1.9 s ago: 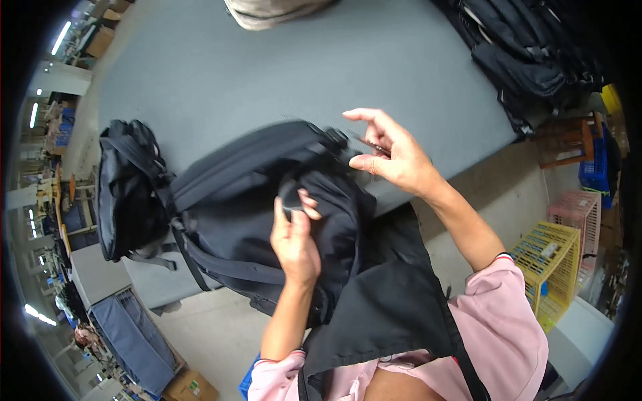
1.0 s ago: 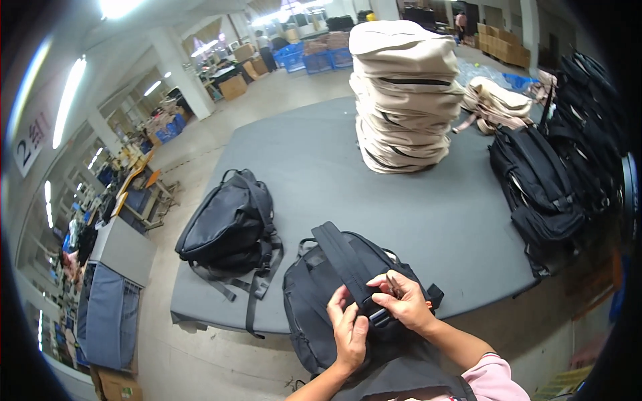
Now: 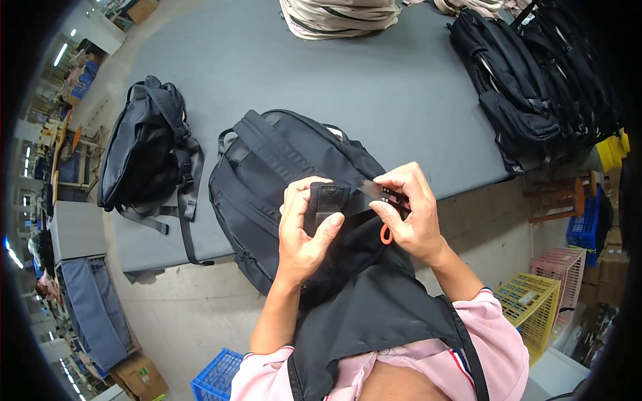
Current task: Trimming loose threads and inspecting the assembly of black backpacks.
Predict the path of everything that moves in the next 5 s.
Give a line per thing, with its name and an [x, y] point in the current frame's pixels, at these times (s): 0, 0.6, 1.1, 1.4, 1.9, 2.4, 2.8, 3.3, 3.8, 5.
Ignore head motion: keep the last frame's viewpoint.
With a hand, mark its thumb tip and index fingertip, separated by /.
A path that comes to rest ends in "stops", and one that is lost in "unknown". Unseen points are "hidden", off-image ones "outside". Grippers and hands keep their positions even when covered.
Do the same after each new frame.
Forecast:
black backpack: [291, 200] [291, 194] [295, 194] [295, 194] [296, 201] [299, 200] [299, 202] [297, 201] [298, 199] [315, 205]
thread snips with orange cord: [387, 195] [368, 198] [369, 201] [368, 205] [394, 208] [354, 197] [363, 199] [358, 219] [356, 220] [402, 182]
left hand: [345, 216]/[330, 191] [353, 220]/[336, 195] [356, 221]/[339, 197] [356, 224]/[342, 200] [285, 240]/[305, 232] [354, 258]/[340, 234] [347, 239]/[332, 224] [348, 237]/[336, 221] [351, 239]/[339, 220] [322, 249]/[297, 251]
right hand: [372, 198]/[380, 183] [366, 202]/[369, 187] [366, 208]/[372, 193] [365, 209]/[371, 195] [367, 208]/[367, 196] [326, 207]/[321, 185] [343, 197]/[336, 196] [365, 223]/[361, 208] [364, 226]/[362, 211] [399, 184]/[389, 179]

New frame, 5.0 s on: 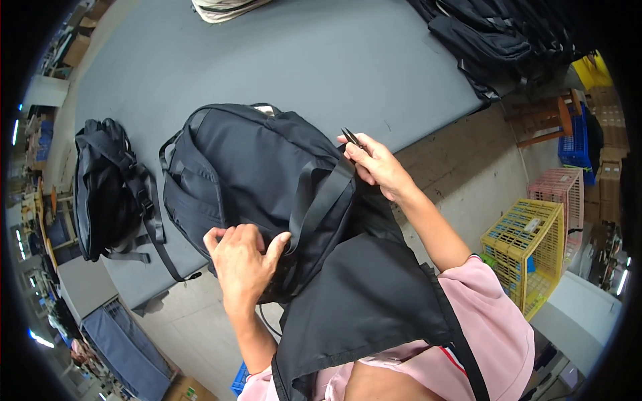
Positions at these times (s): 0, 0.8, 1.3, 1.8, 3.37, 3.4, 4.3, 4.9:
black backpack: [261, 195] [264, 188] [258, 190] [257, 188] [255, 187] [255, 186] [252, 185] [249, 186]
thread snips with orange cord: [354, 140] [371, 152] [366, 162] [366, 166] [361, 170] [359, 170] [356, 127] [347, 162]
left hand: [282, 239]/[257, 249] [345, 164]/[335, 157] [333, 168]/[335, 157] [327, 168]/[331, 162] [331, 175]/[331, 174] [331, 174]/[330, 173] [323, 168]/[332, 161] [316, 164]/[322, 163]
right hand: [350, 144]/[340, 141] [354, 157]/[349, 128] [361, 170]/[368, 151] [370, 172]/[371, 154] [366, 173]/[360, 157] [366, 173]/[361, 157] [339, 139]/[343, 154] [350, 166]/[349, 146]

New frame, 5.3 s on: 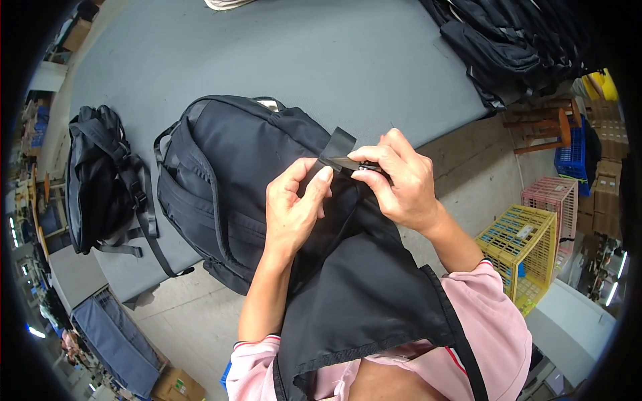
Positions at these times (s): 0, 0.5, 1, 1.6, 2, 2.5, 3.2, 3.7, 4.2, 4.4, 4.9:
black backpack: [253, 186] [262, 190] [256, 196] [252, 200] [254, 198] [253, 197] [257, 198] [258, 197] [255, 201] [249, 190] [256, 192]
thread snips with orange cord: [356, 164] [366, 193] [368, 188] [369, 190] [368, 190] [368, 189] [360, 164] [382, 189] [381, 198] [384, 186] [340, 145]
left hand: [326, 169]/[330, 169] [293, 171]/[246, 137] [335, 158]/[332, 152] [327, 157]/[330, 161] [324, 158]/[329, 159] [324, 159]/[328, 152] [324, 165]/[333, 147] [322, 171]/[331, 162] [307, 211]/[314, 204] [291, 226]/[287, 213] [193, 244]/[195, 239]
right hand: [362, 171]/[361, 155] [341, 201]/[361, 172] [344, 191]/[355, 170] [360, 198]/[364, 173] [375, 199]/[373, 178] [369, 200]/[366, 179] [368, 174]/[358, 160] [359, 191]/[359, 185] [359, 191]/[357, 189] [364, 176]/[357, 174] [295, 132]/[301, 126]

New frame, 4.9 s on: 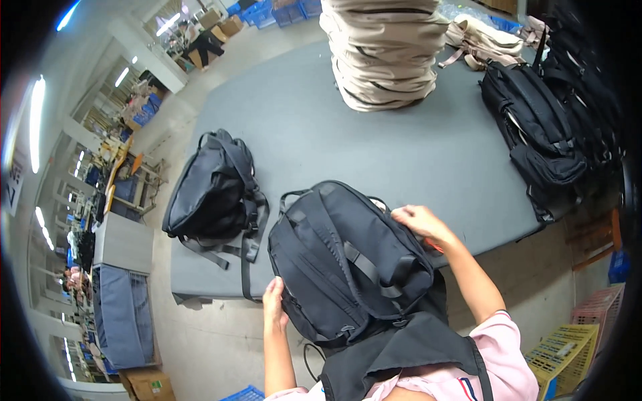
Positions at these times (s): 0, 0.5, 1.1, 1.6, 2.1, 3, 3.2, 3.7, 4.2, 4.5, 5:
black backpack: [346, 261] [318, 198] [497, 115] [547, 125] [543, 128] stops
black backpack: [206, 190] [206, 190] [206, 190] [206, 190] [206, 190] [219, 188] [216, 188] [235, 189] [239, 197] [179, 178] [363, 259]
thread snips with orange cord: [421, 237] [441, 190] [587, 230] [583, 187] [578, 204] [481, 221] [481, 215] [490, 218] [361, 194] [299, 215] [497, 223]
left hand: [282, 278]/[282, 278] [285, 240]/[279, 227] [469, 81]/[472, 85] [519, 198]/[507, 185] [410, 222]/[409, 215] [210, 213]/[197, 197] [205, 204]/[203, 195] [249, 210]/[248, 200] [201, 204]/[195, 199] [145, 203]/[134, 196] [396, 322]/[402, 297]
right hand: [394, 220]/[397, 218] [421, 211]/[431, 174] [592, 213]/[581, 198] [578, 178]/[589, 177] [576, 180]/[583, 173] [486, 222]/[484, 215] [486, 220]/[483, 209] [490, 215]/[490, 210] [348, 189]/[342, 182] [289, 220]/[283, 213] [489, 205]/[481, 202]

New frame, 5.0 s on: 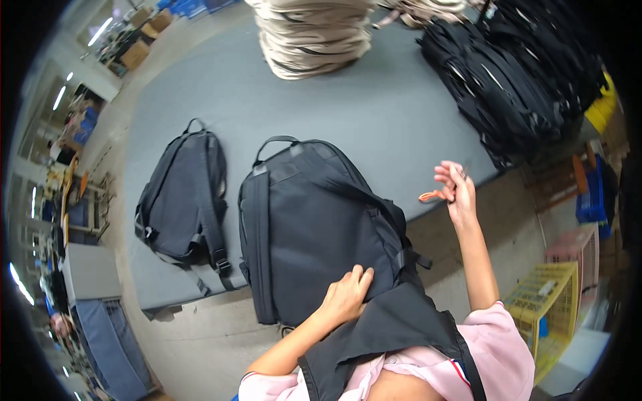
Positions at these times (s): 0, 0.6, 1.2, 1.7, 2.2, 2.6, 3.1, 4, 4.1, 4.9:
black backpack: [319, 236] [320, 182] [305, 147] [307, 135] [307, 132] [308, 131] [307, 138] [302, 140] stops
thread snips with orange cord: [458, 182] [346, 155] [338, 122] [343, 110] [337, 120] [342, 116] [336, 122] [324, 118] stops
left hand: [367, 296]/[368, 270] [304, 165]/[300, 150] [310, 127]/[316, 121] [314, 124]/[321, 119] [315, 124]/[320, 120] [314, 125]/[320, 121] [317, 119]/[319, 123] [318, 114]/[319, 119] [318, 113]/[319, 119] [319, 119]/[324, 122]
right hand: [448, 165]/[439, 162] [329, 168]/[334, 153] [333, 128]/[337, 118] [329, 119]/[334, 116] [341, 124]/[337, 116] [338, 122]/[337, 115] [328, 134]/[326, 133] [335, 120]/[332, 116] [333, 120]/[331, 116] [326, 123]/[316, 119]

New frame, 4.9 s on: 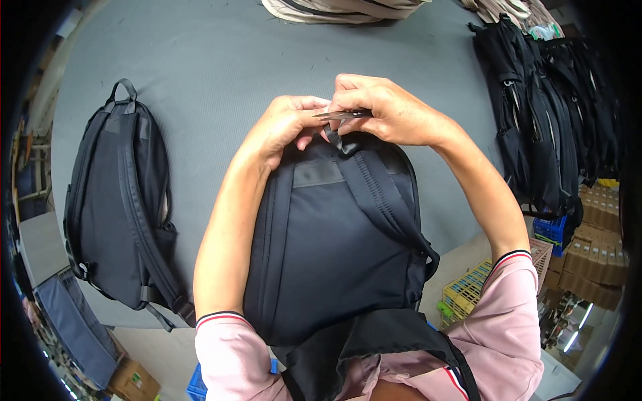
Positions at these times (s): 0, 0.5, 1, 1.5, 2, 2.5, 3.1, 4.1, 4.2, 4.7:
black backpack: [336, 239] [335, 238] [333, 238] [334, 235] [332, 235] [332, 233] [331, 233] [332, 234] [330, 233] [321, 234]
thread snips with orange cord: [345, 114] [363, 105] [357, 135] [345, 127] [374, 125] [355, 138] [360, 129] [349, 130] [356, 129] [308, 103]
left hand: [333, 110]/[336, 113] [335, 108]/[338, 106] [334, 101]/[339, 101] [333, 99]/[335, 100] [333, 100]/[336, 98] [335, 101]/[334, 102] [336, 102]/[337, 101] [332, 100]/[333, 102] [314, 91]/[323, 94] [293, 140]/[276, 132]
right hand: [346, 125]/[331, 116] [352, 121]/[345, 115] [355, 150]/[351, 141] [346, 138]/[334, 130] [365, 145]/[363, 126] [374, 141]/[369, 132] [374, 135]/[363, 119] [358, 132]/[350, 118] [361, 135]/[353, 121] [310, 113]/[308, 97]

